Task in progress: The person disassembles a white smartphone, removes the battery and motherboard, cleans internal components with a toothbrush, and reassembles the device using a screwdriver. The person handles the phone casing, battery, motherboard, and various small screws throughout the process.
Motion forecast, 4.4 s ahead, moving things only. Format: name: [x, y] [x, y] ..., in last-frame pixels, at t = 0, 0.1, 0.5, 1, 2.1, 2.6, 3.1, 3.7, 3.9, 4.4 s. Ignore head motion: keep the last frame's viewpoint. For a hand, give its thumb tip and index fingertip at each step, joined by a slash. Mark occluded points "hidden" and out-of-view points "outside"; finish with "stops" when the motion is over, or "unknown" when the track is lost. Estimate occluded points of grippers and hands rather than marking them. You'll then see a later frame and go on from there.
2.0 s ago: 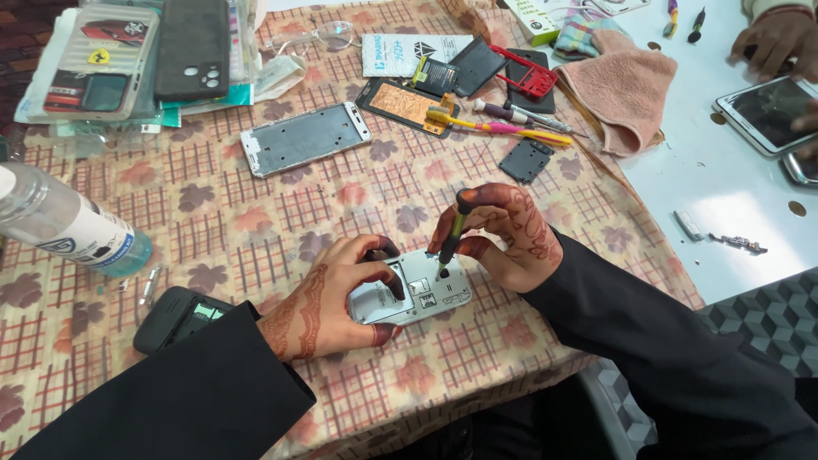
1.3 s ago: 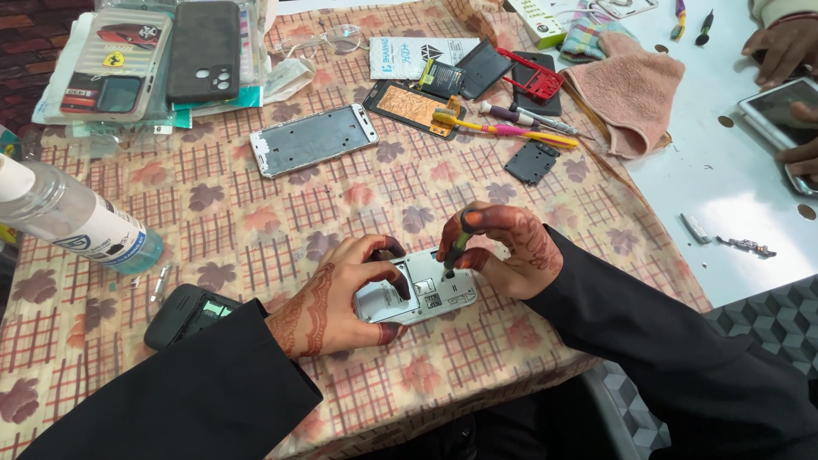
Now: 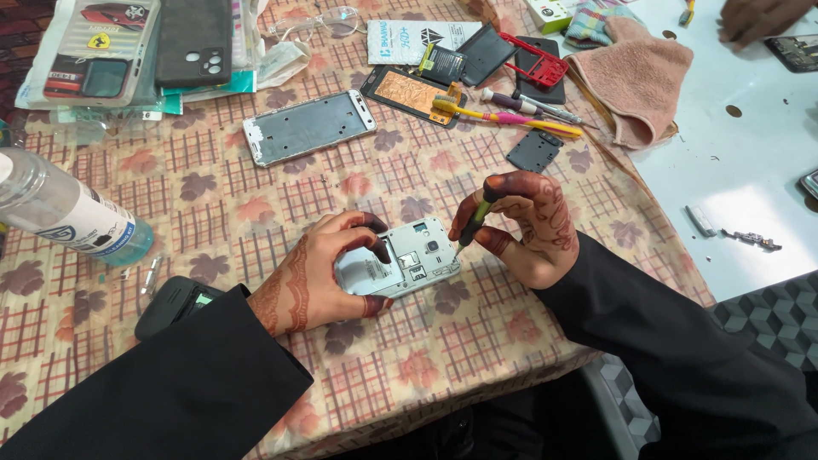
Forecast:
left hand: [382, 308]/[382, 260] [383, 308]/[381, 260] [384, 308]/[382, 259] [383, 310]/[382, 262] [383, 310]/[382, 262] [382, 309]/[382, 261] [382, 310]/[382, 262] [291, 205]/[297, 168] [304, 224]/[305, 172] [321, 235]/[337, 192]
right hand: [476, 239]/[490, 189] [475, 240]/[489, 189] [475, 242]/[485, 194] [467, 245]/[470, 203] [470, 247]/[487, 199] [466, 251]/[499, 198] [465, 261]/[499, 197] [469, 268]/[502, 198] [477, 238]/[505, 191] [471, 248]/[509, 193]

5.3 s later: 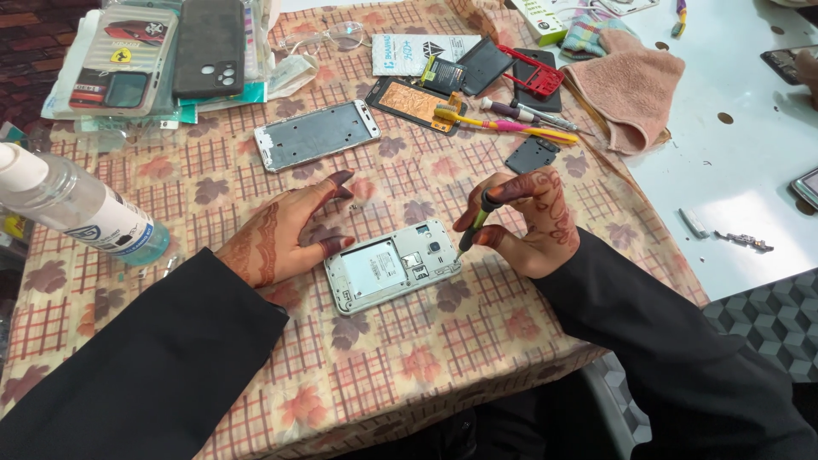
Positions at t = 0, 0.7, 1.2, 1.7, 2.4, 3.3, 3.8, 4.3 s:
green and black precision screwdriver: [478, 221] [467, 213] [454, 147] [394, 142] [395, 142] [407, 135] stops
left hand: [340, 245]/[342, 179] [418, 378]/[420, 306] [447, 383]/[450, 308] [476, 359]/[460, 299] [478, 357]/[465, 297] [335, 201]/[324, 163] [368, 202]/[356, 186] [363, 203]/[351, 183]
right hand: [476, 239]/[501, 197] [466, 258]/[483, 182] [440, 174]/[489, 113] [389, 164]/[425, 96] [382, 168]/[419, 100] [395, 149]/[411, 130] [397, 146]/[411, 120] [398, 148]/[433, 100]

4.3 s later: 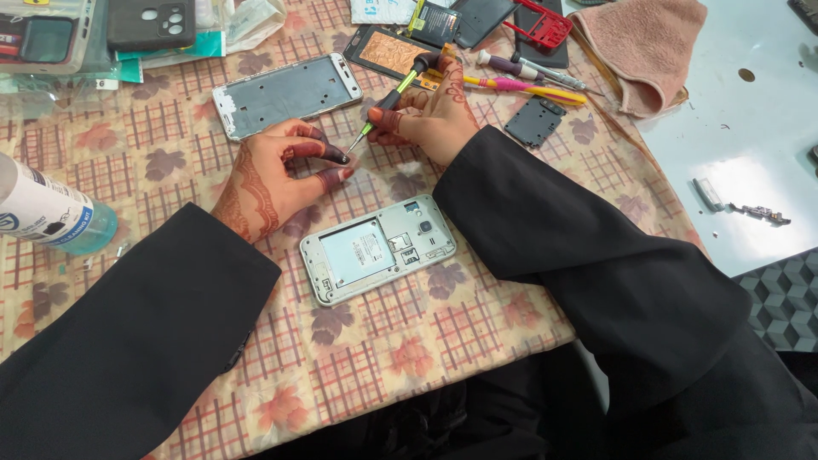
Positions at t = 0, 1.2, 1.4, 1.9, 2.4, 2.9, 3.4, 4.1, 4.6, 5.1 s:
green and black precision screwdriver: [392, 98] [391, 98] [392, 96] [386, 123] [381, 132] [381, 132] [380, 131] [391, 110] [382, 128] [381, 131]
left hand: [344, 178]/[329, 155] [345, 178]/[324, 161] [336, 169]/[322, 156] [349, 181]/[324, 151] [352, 179]/[322, 155] [358, 177]/[340, 163] [345, 236]/[367, 213] [350, 234]/[367, 213] [348, 235]/[360, 214] [352, 232]/[361, 215]
right hand: [383, 113]/[423, 56] [380, 111]/[417, 59] [387, 106]/[428, 49] [390, 146]/[390, 66] [386, 160]/[385, 72] [385, 162]/[382, 76] [389, 158]/[382, 76] [386, 135]/[401, 46] [380, 165]/[387, 64] [378, 168]/[382, 66]

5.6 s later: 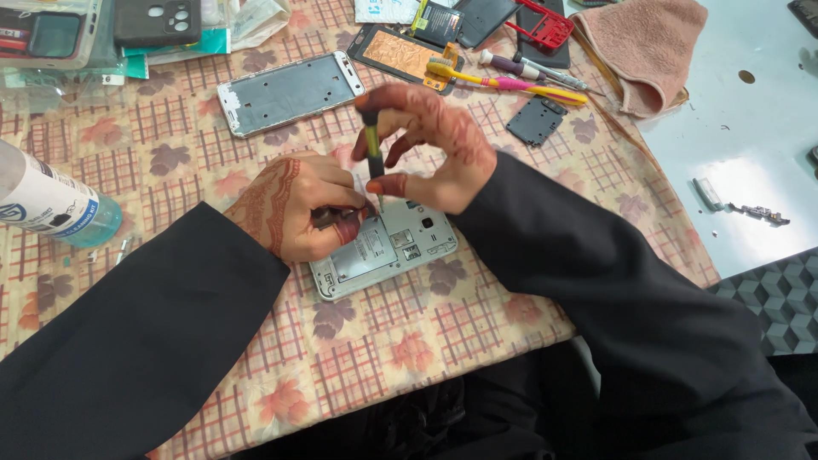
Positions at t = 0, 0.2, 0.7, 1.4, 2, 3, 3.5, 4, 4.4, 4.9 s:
green and black precision screwdriver: [374, 155] [371, 176] [382, 170] [377, 167] [390, 174] [378, 166] [380, 162] [388, 158] [376, 163] [381, 163]
left hand: [345, 229]/[361, 212] [345, 231]/[363, 210] [346, 231]/[363, 210] [346, 233]/[362, 211] [304, 131]/[296, 125] [306, 161]/[315, 141] [329, 168]/[329, 147] [338, 185]/[354, 158] [329, 174]/[343, 161] [355, 191]/[343, 161]
right hand: [375, 193]/[371, 105] [377, 180]/[357, 139] [374, 183]/[380, 131] [375, 190]/[380, 131] [372, 209]/[393, 142] [379, 186]/[385, 124] [378, 183]/[387, 130] [380, 180]/[398, 109] [390, 165]/[397, 92] [372, 198]/[388, 122]

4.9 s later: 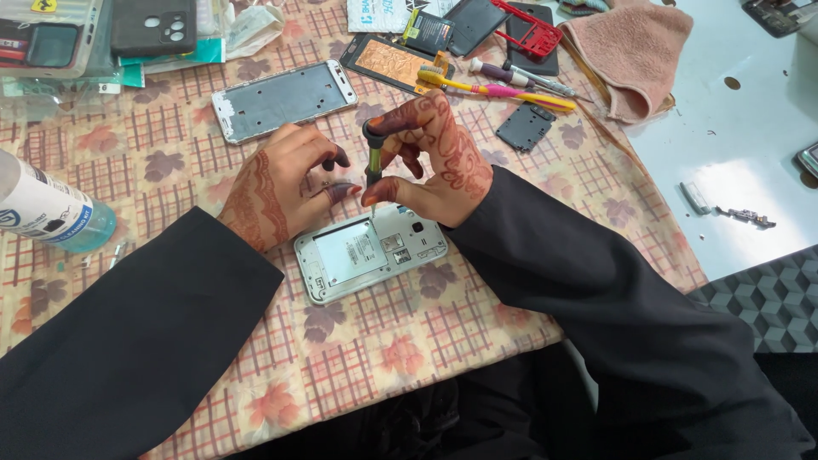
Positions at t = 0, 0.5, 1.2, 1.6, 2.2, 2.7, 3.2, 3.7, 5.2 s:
green and black precision screwdriver: [374, 166] [384, 154] [393, 143] [405, 154] [404, 154] [408, 150] [412, 151] [410, 153] [407, 156]
right hand: [366, 201]/[382, 126] [367, 185]/[405, 124] [377, 168]/[413, 126] [397, 185]/[457, 42] [394, 184]/[425, 57] [397, 182]/[429, 53] [400, 180]/[459, 46] [395, 182]/[433, 52] [392, 187]/[419, 64]

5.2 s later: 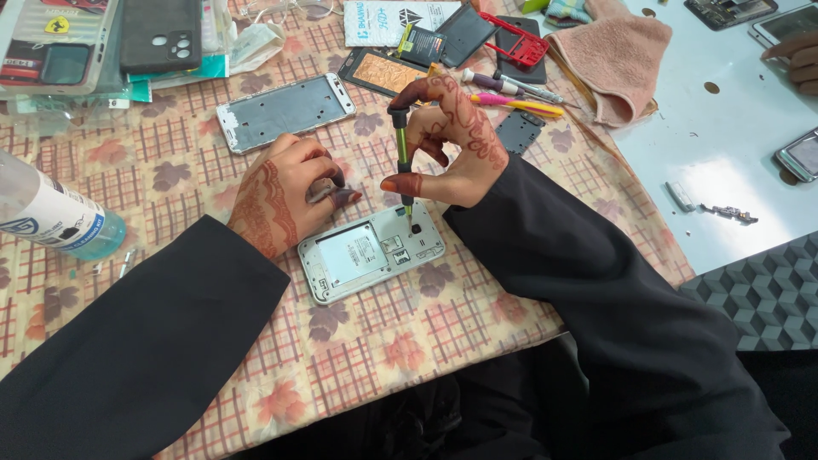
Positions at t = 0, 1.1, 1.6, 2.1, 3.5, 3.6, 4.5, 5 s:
green and black precision screwdriver: [404, 160] [402, 163] [399, 172] [410, 177] [415, 186] [416, 184] [413, 192] [405, 188]
left hand: [345, 199]/[334, 181] [341, 200]/[334, 182] [342, 199]/[336, 177] [345, 198]/[336, 177] [337, 198]/[334, 175] [337, 197]/[335, 174] [291, 185]/[314, 163] [306, 189]/[316, 170]
right hand: [390, 189]/[412, 75] [386, 191]/[409, 88] [393, 193]/[391, 124] [410, 199]/[414, 135] [426, 196]/[422, 176] [424, 194]/[430, 168] [425, 196]/[425, 160] [414, 202]/[410, 174]

